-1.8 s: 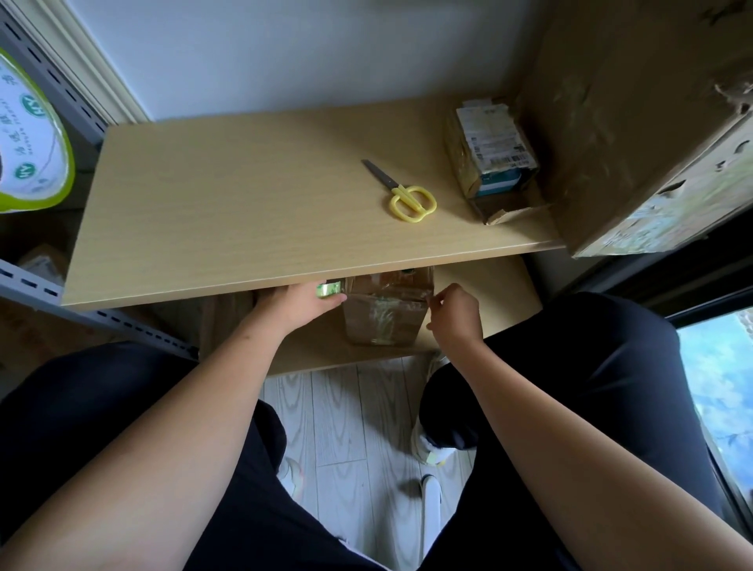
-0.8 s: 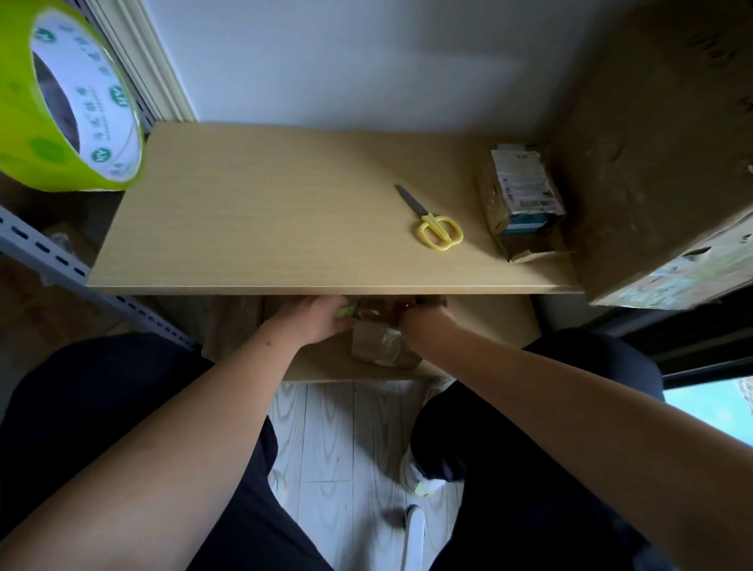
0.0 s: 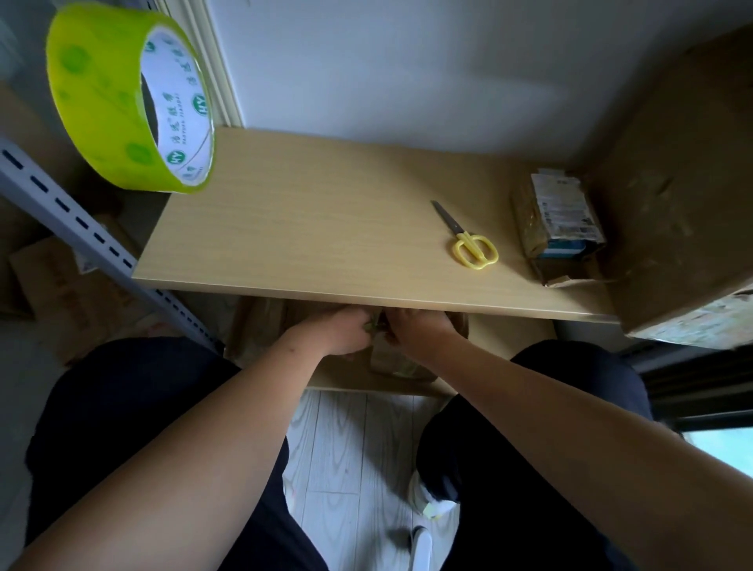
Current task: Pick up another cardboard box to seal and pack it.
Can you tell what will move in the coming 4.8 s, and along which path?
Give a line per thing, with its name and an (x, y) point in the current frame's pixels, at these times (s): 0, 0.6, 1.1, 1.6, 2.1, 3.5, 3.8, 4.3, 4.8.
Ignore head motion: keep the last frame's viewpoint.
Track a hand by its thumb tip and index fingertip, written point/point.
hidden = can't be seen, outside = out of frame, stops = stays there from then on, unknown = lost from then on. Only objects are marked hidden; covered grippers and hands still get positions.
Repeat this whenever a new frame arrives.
thin yellow-green tape roll: (369, 326) (363, 356) (349, 349) (344, 339) (326, 354) (318, 356) (318, 362) (314, 376) (331, 366)
yellow-handled scissors: (466, 238) (466, 238) (459, 234) (461, 255) (375, 408) (431, 296) (457, 230) stops
left hand: (373, 334)/(370, 342) (366, 353)/(365, 354) (356, 352)/(356, 344) (352, 342)/(352, 349) (343, 343)/(346, 350) (322, 351)/(317, 360) (320, 358)/(317, 367) (328, 366)/(325, 374) (352, 357)/(352, 364)
right hand: (396, 336)/(397, 305) (403, 367)/(388, 308) (462, 239)/(479, 225) (463, 268)/(473, 269) (357, 402)/(358, 426) (453, 274)/(460, 275) (478, 232)/(482, 231) (359, 339)/(392, 305) (428, 353)/(401, 319)

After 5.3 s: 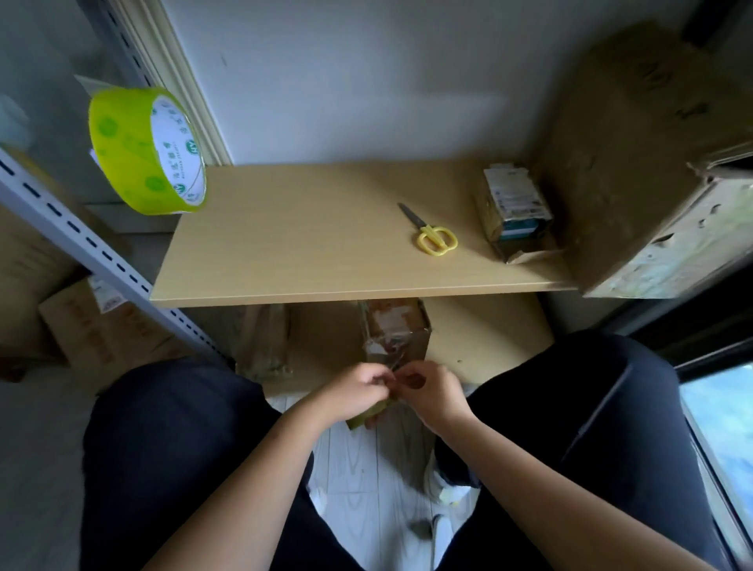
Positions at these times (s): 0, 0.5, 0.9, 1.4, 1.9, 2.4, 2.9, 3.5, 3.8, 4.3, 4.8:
small brown taped cardboard box: (395, 333) (395, 333) (395, 333) (395, 333) (395, 333) (380, 334) (392, 341) (401, 339) (404, 345) (398, 355) (400, 374)
thin yellow-green tape roll: (368, 409) (367, 398) (374, 404) (366, 364) (314, 337) (309, 327) (314, 322) stops
left hand: (385, 389)/(401, 395) (381, 374)/(392, 378) (396, 377)/(406, 380) (370, 324)/(375, 335) (309, 295)/(319, 308) (282, 298)/(288, 301) (329, 387)/(338, 395) (373, 366)/(397, 332) (370, 379)/(394, 335) (397, 398)/(399, 393) (368, 352)/(359, 350)
right hand: (388, 385)/(392, 376) (391, 372)/(395, 367) (401, 376)/(402, 378) (387, 302)/(385, 306) (316, 275)/(312, 278) (377, 340)/(395, 326) (377, 347)/(395, 295) (420, 352)/(406, 316) (431, 362)/(439, 315) (430, 363)/(431, 362) (430, 352)/(421, 352)

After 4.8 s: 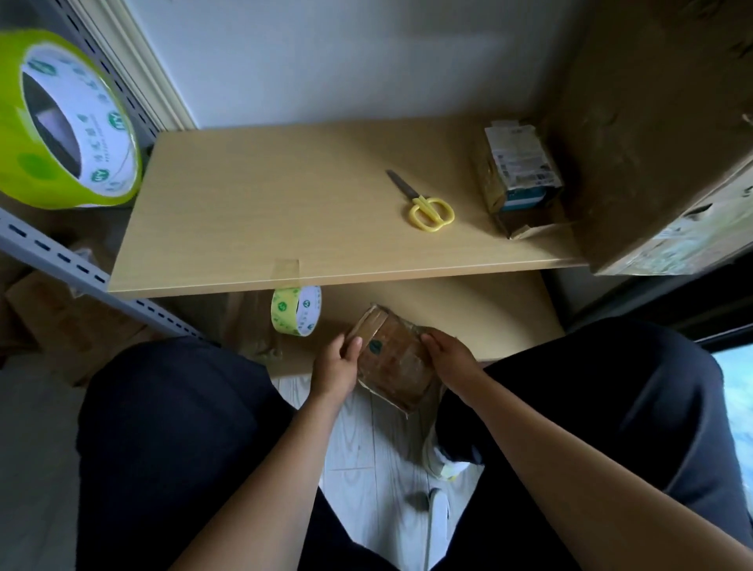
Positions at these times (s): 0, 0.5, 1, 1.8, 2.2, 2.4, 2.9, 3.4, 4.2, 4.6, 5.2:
small brown taped cardboard box: (393, 358) (406, 367) (408, 367) (409, 365) (409, 367) (408, 366) (407, 344) (406, 345) (394, 327) (393, 331) (387, 337)
left hand: (358, 337)/(350, 334) (383, 346)/(357, 342) (377, 331)/(345, 302) (374, 323)/(388, 333) (396, 339)/(392, 354) (397, 348)/(394, 351) (405, 394)/(356, 301) (394, 390)/(374, 322) (381, 327)/(380, 352) (373, 328)/(379, 357) (321, 360)/(321, 345)
right hand: (425, 335)/(415, 334) (423, 332)/(437, 308) (423, 333)/(448, 316) (437, 328)/(422, 330) (414, 336)/(412, 343) (412, 341)/(416, 342) (432, 393)/(432, 292) (434, 361)/(416, 296) (409, 313)/(413, 327) (428, 309)/(418, 320) (413, 316)/(421, 308)

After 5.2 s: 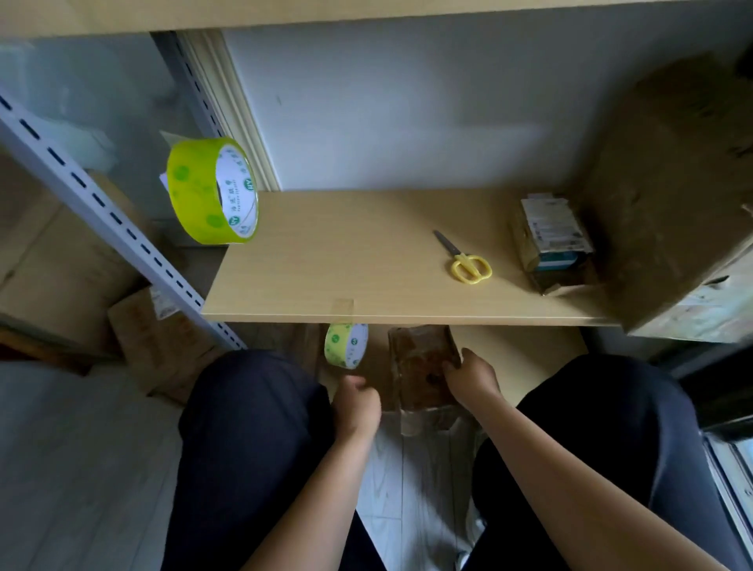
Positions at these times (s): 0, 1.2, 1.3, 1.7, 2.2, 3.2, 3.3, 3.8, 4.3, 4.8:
thin yellow-green tape roll: (346, 344) (343, 366) (344, 366) (343, 357) (376, 423) (411, 437) (419, 435) (421, 441) (387, 452) (366, 399)
left hand: (362, 392)/(363, 378) (348, 326)/(349, 330) (347, 324)/(350, 328) (343, 311)/(350, 319) (388, 373)/(393, 387) (436, 412)/(439, 417) (440, 415)/(446, 418) (449, 432)/(455, 428) (426, 417)/(416, 428) (393, 374)/(393, 384)
right hand: (448, 360)/(456, 353) (398, 349)/(378, 347) (386, 334)/(369, 339) (335, 296)/(340, 327) (390, 349)/(389, 350) (438, 384)/(454, 374) (441, 381)/(463, 362) (463, 403)/(468, 409) (506, 353)/(502, 360) (501, 353)/(497, 356)

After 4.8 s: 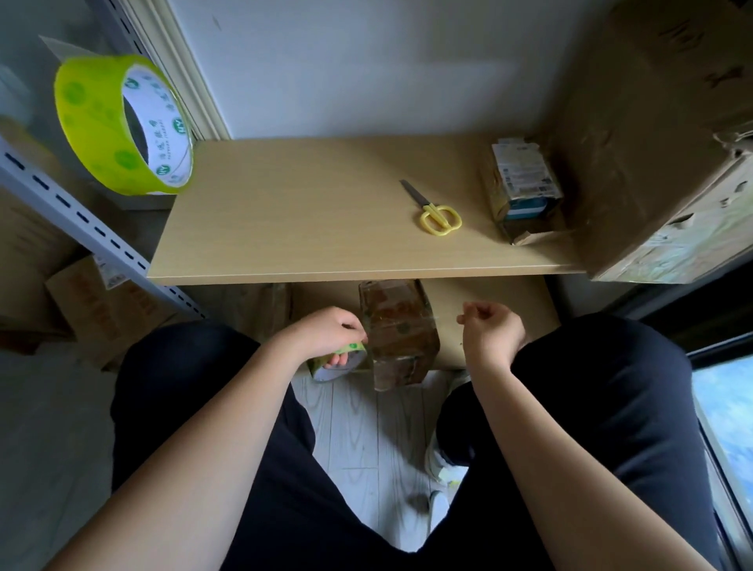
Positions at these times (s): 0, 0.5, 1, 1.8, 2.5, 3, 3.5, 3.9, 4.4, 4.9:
small brown taped cardboard box: (399, 332) (399, 332) (399, 332) (411, 326) (439, 326) (428, 349) (419, 345) (401, 334) (398, 327) (446, 319)
thin yellow-green tape roll: (338, 359) (323, 342) (348, 357) (368, 351) (398, 347) (389, 358) (330, 353) (322, 356) (318, 358) (382, 329)
left hand: (363, 332)/(364, 342) (357, 318)/(346, 330) (368, 324)/(359, 339) (386, 319)/(385, 319) (414, 321)/(400, 336) (408, 340)/(387, 351) (350, 338)/(322, 350) (344, 339)/(326, 351) (335, 338)/(320, 348) (402, 316)/(389, 326)
right hand: (472, 306)/(467, 308) (450, 301)/(445, 305) (439, 288)/(459, 287) (387, 318)/(416, 284) (471, 296)/(477, 280) (443, 327)/(457, 306) (408, 333)/(432, 303) (361, 364)/(360, 304) (376, 368)/(346, 306) (456, 342)/(455, 307)

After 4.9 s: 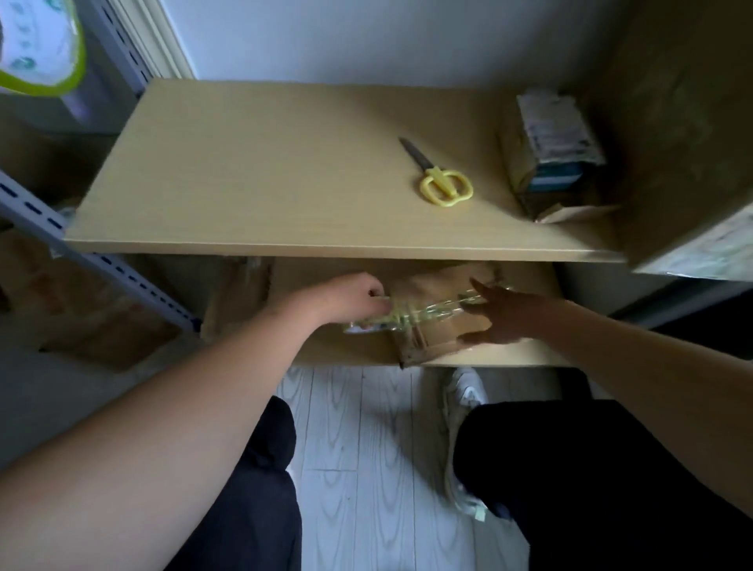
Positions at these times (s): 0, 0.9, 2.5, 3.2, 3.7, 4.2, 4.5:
small brown taped cardboard box: (447, 312) (433, 308) (454, 317) (495, 313) (433, 336) (434, 335) (429, 329)
thin yellow-green tape roll: (369, 320) (338, 313) (379, 310) (447, 296) (393, 311) (335, 305) (344, 311)
left hand: (394, 306)/(378, 317) (357, 300)/(337, 319) (398, 306)/(370, 315) (457, 270)/(456, 272) (416, 293)/(398, 308) (362, 296)/(331, 298) (356, 313)/(333, 314)
right hand: (457, 340)/(457, 298) (402, 350)/(374, 271) (474, 265)/(484, 282) (520, 275)/(517, 290) (510, 325)/(515, 300) (444, 307)/(462, 285) (411, 299)/(415, 269)

